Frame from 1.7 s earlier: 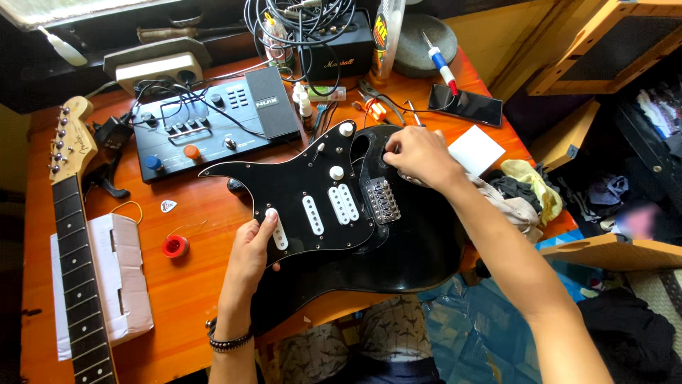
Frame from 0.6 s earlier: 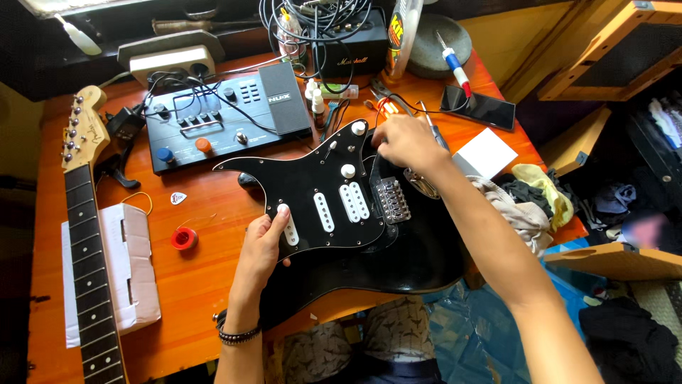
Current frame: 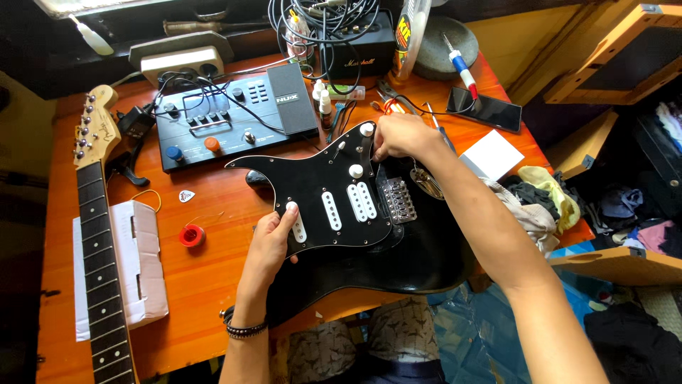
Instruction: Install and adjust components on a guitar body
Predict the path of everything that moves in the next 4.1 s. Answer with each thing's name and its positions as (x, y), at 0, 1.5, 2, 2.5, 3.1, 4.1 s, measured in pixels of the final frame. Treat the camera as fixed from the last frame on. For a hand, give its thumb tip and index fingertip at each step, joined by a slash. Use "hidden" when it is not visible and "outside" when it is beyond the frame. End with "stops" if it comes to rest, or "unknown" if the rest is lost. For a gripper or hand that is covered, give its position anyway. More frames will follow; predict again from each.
black pickguard with white pickups and knobs: (328, 198) (325, 194) (319, 192) (328, 186) (323, 175) (320, 172)
thin black guitar wire: (377, 162) (378, 153) (376, 156) (384, 138) (370, 142) (369, 139)
left hand: (297, 205)/(299, 230) (291, 202)/(294, 222) (283, 202)/(287, 222) (294, 189)/(299, 204) (290, 184)/(300, 190) (287, 182)/(299, 189)
right hand: (376, 159)/(375, 153) (378, 137)/(374, 137) (384, 149)/(376, 136) (385, 144)/(392, 136) (376, 148)/(379, 140) (377, 143)/(379, 142)

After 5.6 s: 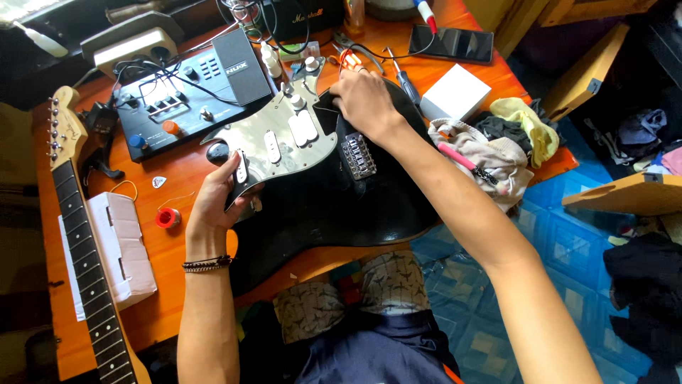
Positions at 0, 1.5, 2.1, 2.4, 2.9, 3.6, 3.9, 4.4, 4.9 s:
black pickguard with white pickups and knobs: (272, 140) (281, 151) (286, 155) (285, 155) (283, 153) (284, 154) (284, 157) (282, 158) (285, 168)
thin black guitar wire: (324, 97) (334, 94) (341, 102) (343, 104) hidden hidden hidden hidden hidden
left hand: (240, 153)/(256, 163) (248, 160)/(256, 174) (252, 164)/(262, 177) (251, 163)/(260, 177) (245, 158)/(256, 179) (247, 159)/(257, 180) (249, 161)/(257, 182) (249, 163)/(254, 182) (257, 176)/(260, 202)
right hand: (335, 104)/(333, 94) (337, 97)/(340, 92) (344, 100)/(341, 92) (353, 98)/(343, 93) (348, 123)/(340, 126) (337, 132)/(341, 130) (340, 129)/(337, 136) (318, 151)/(331, 162) (317, 158)/(335, 171)

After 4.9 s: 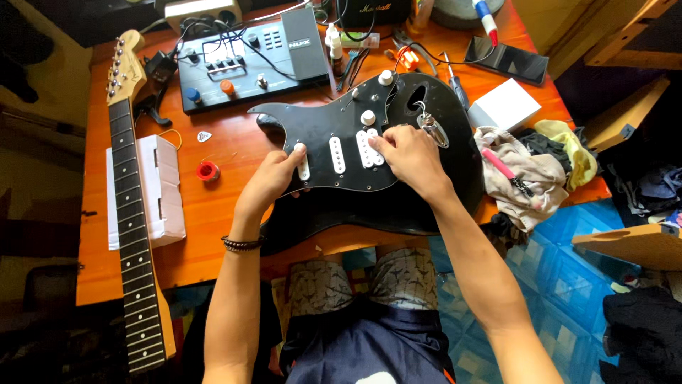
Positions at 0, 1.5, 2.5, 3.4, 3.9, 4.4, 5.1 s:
right hand: (371, 140)/(383, 157) (380, 141)/(388, 160) (384, 139)/(386, 151) (379, 135)/(384, 147) (377, 139)/(384, 148) (376, 140)/(388, 147) (378, 165)/(380, 160)

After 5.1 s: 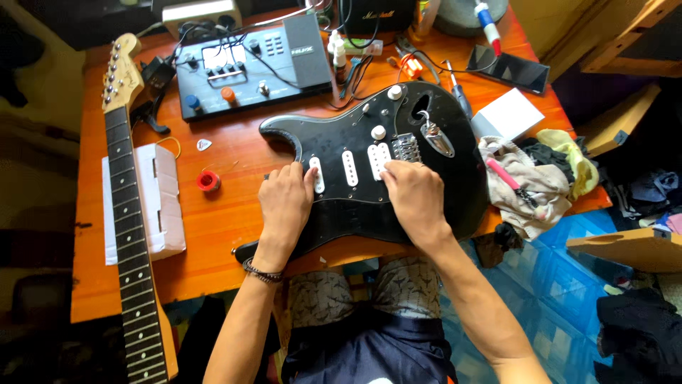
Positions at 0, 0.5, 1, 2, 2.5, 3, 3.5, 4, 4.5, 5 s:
left hand: (316, 169)/(300, 179) (346, 133)/(336, 114) (389, 99)/(379, 93) (396, 84)/(395, 97) stops
right hand: (382, 175)/(384, 170) (403, 155)/(402, 149) (425, 105)/(421, 102) (410, 95)/(405, 94) (411, 96)/(403, 97) (413, 95)/(406, 97) (410, 100)/(403, 97) (407, 105)/(397, 104) (407, 102)/(402, 101) (402, 110)/(395, 109)

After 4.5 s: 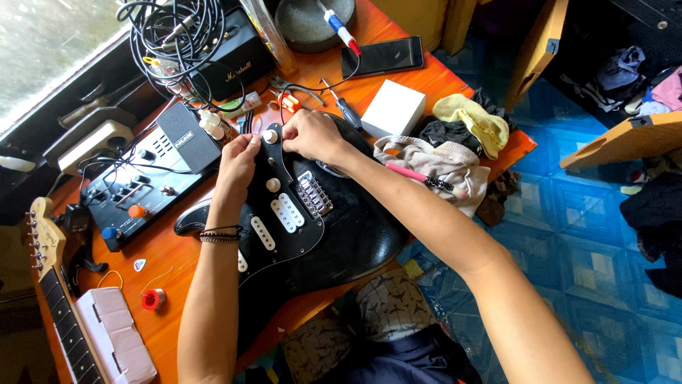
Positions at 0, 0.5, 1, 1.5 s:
right hand: (282, 144)/(280, 145) (286, 151)/(282, 152) (293, 154)/(296, 153) (293, 139)/(294, 136)

